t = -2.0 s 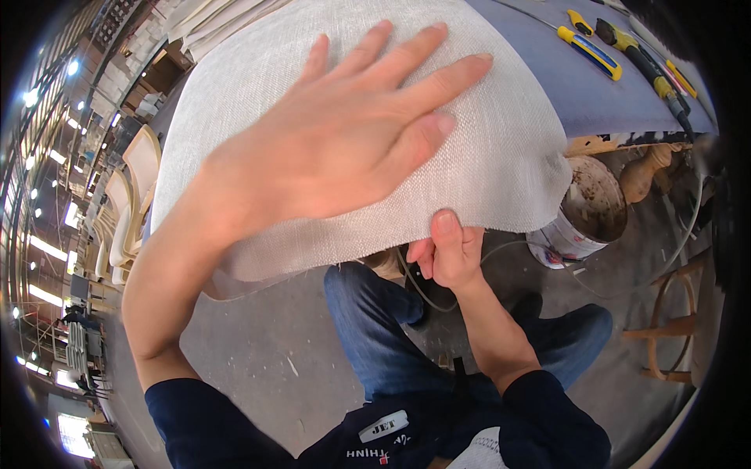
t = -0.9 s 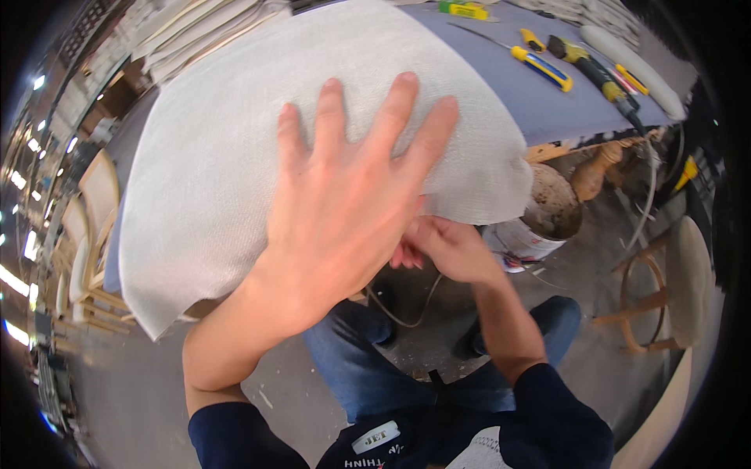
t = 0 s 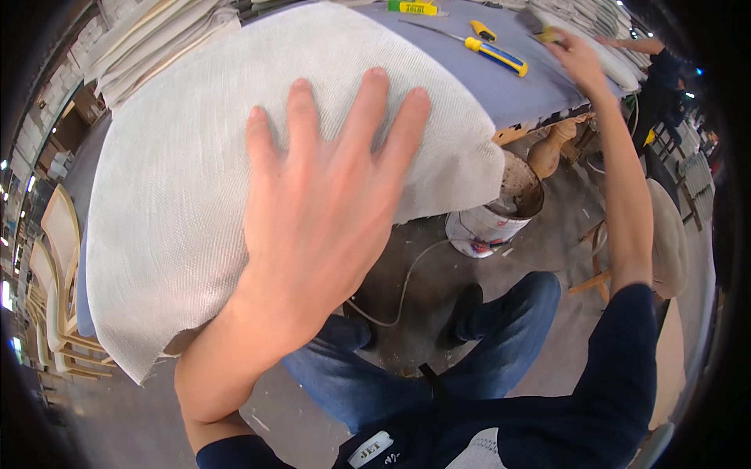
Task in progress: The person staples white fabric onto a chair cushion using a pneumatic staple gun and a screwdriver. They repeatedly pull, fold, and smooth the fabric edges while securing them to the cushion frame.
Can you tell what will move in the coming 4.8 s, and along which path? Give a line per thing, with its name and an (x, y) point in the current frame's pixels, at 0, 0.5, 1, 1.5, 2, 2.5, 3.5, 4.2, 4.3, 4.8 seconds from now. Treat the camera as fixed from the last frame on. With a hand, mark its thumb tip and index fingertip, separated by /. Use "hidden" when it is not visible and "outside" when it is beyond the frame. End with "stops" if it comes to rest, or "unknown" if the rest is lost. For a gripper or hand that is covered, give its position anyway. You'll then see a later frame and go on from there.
white fabric-covered chair cushion: (276, 170) (276, 170) (276, 170) (276, 170) (228, 173) (247, 167) (250, 182) (245, 187) (232, 194) (235, 194)
yellow pneumatic staple gun: (549, 32) (503, 284) (466, 283) (477, 256) (563, 48) (540, 71) stops
left hand: (359, 179)/(413, 95) (370, 181)/(426, 97) (365, 168)/(419, 103) (360, 184)/(423, 95) (411, 158)/(424, 81) (413, 82)/(404, 32) (219, 306)/(147, 236) (233, 299)/(172, 256) (233, 300)/(174, 257) (234, 288)/(174, 238)
right hand: (549, 46)/(555, 26) (461, 306)/(470, 263) (423, 301)/(425, 270) (443, 287)/(449, 255) (579, 63)/(579, 46) unknown

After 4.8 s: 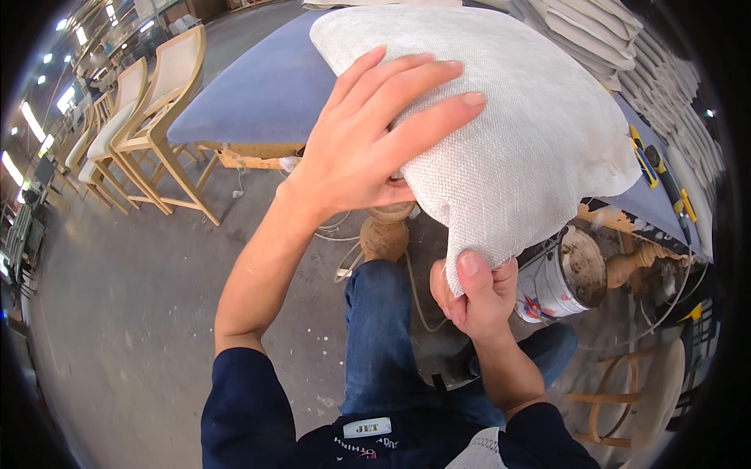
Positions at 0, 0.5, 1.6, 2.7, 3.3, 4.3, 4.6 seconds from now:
white fabric-covered chair cushion: (493, 123) (484, 116) (481, 121) (509, 114) (509, 119) (523, 132) (517, 127)
yellow pneumatic staple gun: (669, 185) (669, 185) (669, 185) (669, 185) (669, 185) (714, 203) (632, 316)
left hand: (445, 185)/(470, 109) (450, 161)/(489, 119) (455, 228)/(448, 104) (463, 199)/(402, 76) (449, 223)/(410, 111) (497, 210)/(511, 119) (490, 209)/(506, 124)
right hand: (465, 250)/(454, 294) (442, 250)/(440, 274) (414, 222)/(410, 191) (391, 223)/(382, 191) (565, 290)/(551, 269) (710, 204)/(712, 197) (614, 336)/(618, 284)

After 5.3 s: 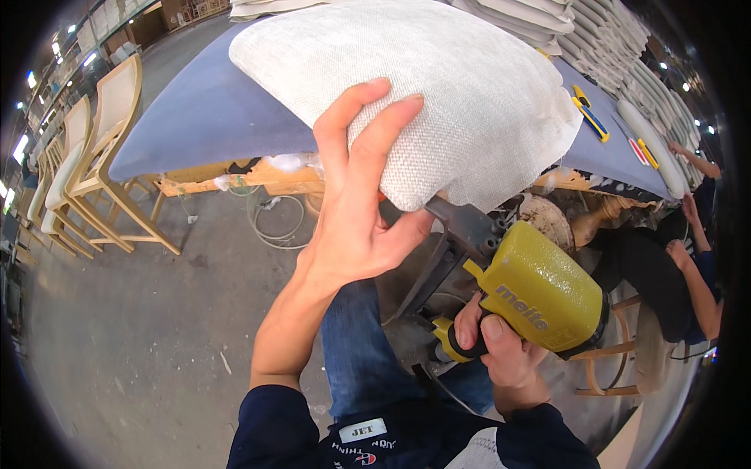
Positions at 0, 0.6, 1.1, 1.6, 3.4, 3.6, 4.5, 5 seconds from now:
white fabric-covered chair cushion: (422, 88) (426, 97) (433, 91) (454, 86) (370, 98) (382, 97) (398, 97) (398, 97)
yellow pneumatic staple gun: (522, 281) (523, 289) (519, 300) (487, 301) (633, 149) (634, 146) (649, 147) (649, 147)
left hand: (402, 200)/(416, 106) (397, 211)/(414, 108) (414, 238)/(417, 112) (374, 203)/(389, 88) (159, 162)/(145, 144) (163, 159)/(151, 141) unknown
right hand: (479, 322)/(475, 272) (473, 320)/(457, 275) (475, 322)/(466, 277) (457, 296)/(460, 243) (605, 128)/(602, 120) (607, 130)/(604, 119) (571, 109)/(571, 101) (583, 116)/(586, 96)

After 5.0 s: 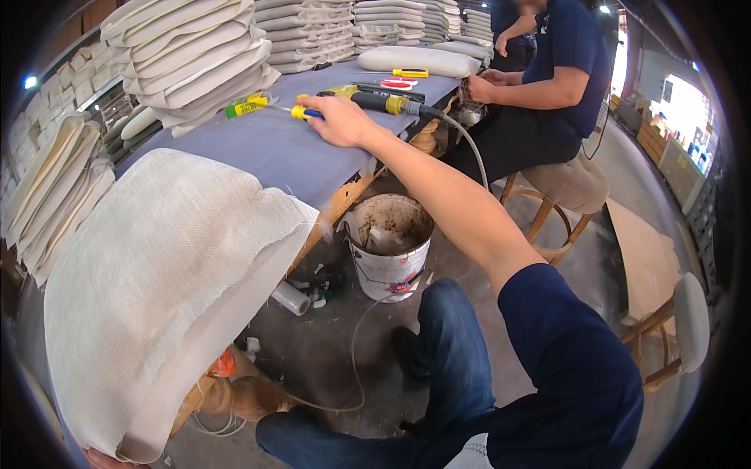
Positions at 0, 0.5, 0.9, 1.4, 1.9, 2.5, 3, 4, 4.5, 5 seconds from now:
long screwdriver with yellow and blue handle: (307, 113) (372, 107) (418, 241) (405, 270) (371, 349) (356, 354) (352, 366) (345, 366) (322, 355) (330, 364)
white stuffing wad: hidden hidden hidden hidden hidden hidden hidden (392, 211) (364, 308) (322, 352)
right hand: (309, 123)/(298, 102) (373, 131)/(387, 96) (405, 225)/(393, 223) (393, 273)/(382, 255) (374, 366)/(336, 326) (371, 365)/(338, 337) (386, 239)/(384, 232) (391, 213)/(394, 203) (368, 309)/(354, 294) (336, 357)/(314, 337)

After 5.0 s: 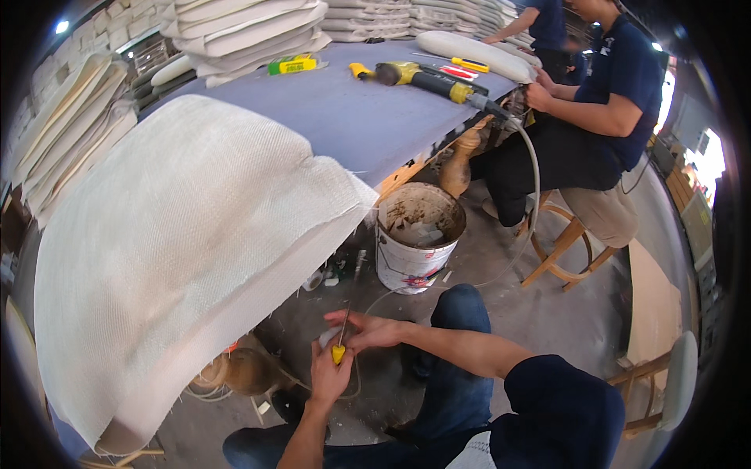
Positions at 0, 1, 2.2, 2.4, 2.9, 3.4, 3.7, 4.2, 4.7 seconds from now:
long screwdriver with yellow and blue handle: (338, 352) (371, 328) (356, 371) (357, 374) (343, 358) (342, 336) (359, 335) (369, 331) (380, 326)
white stuffing wad: (332, 338) (328, 347) (328, 373) (331, 382) (318, 363) (335, 345) (330, 331) (328, 338) (350, 316)
white stuffing wad: hidden hidden hidden (293, 354) hidden hidden hidden (309, 346) (308, 341)
left hand: (350, 353)/(342, 333) (326, 342)/(322, 336) (295, 332)/(293, 332) (278, 332)/(272, 330) (307, 336)/(311, 331) (320, 338)/(328, 346) (327, 337)/(327, 340) (322, 339)/(319, 343) (310, 329)/(311, 318)
right hand: (346, 346)/(326, 320) (343, 337)/(330, 319) (345, 386)/(339, 380) (346, 386)/(344, 377) (335, 365)/(322, 350) (334, 348)/(332, 342) (334, 335)/(334, 335) (335, 335)/(331, 337) (349, 314)/(342, 317)

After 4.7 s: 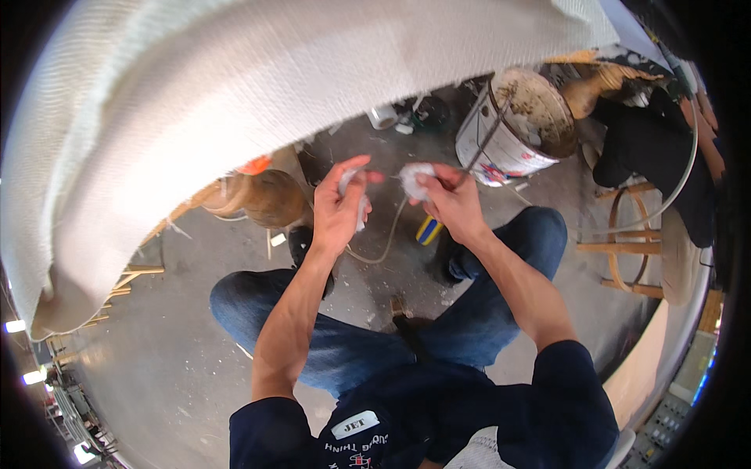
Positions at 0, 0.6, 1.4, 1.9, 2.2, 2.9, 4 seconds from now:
white fabric-covered chair cushion: (211, 82) (211, 82) (211, 82) (211, 82) (175, 53) (20, 241) outside
long screwdriver with yellow and blue handle: (446, 209) (433, 225) (427, 220) (415, 209) (422, 192) (445, 336) (435, 311)
white stuffing wad: (415, 179) (403, 197) (394, 193) (387, 222) (389, 212) (451, 281) (354, 298)
white stuffing wad: (352, 190) (378, 200) (291, 202) (64, 332) (92, 367) outside hidden
left hand: (361, 176)/(367, 163) (396, 204)/(394, 189) (290, 181)/(285, 156) (66, 327)/(33, 322) unknown
right hand: (416, 178)/(405, 177) (406, 195)/(391, 195) (402, 195)/(392, 182) (388, 212)/(389, 210) (398, 200)/(394, 197) (459, 289)/(466, 291) (370, 300)/(335, 286)

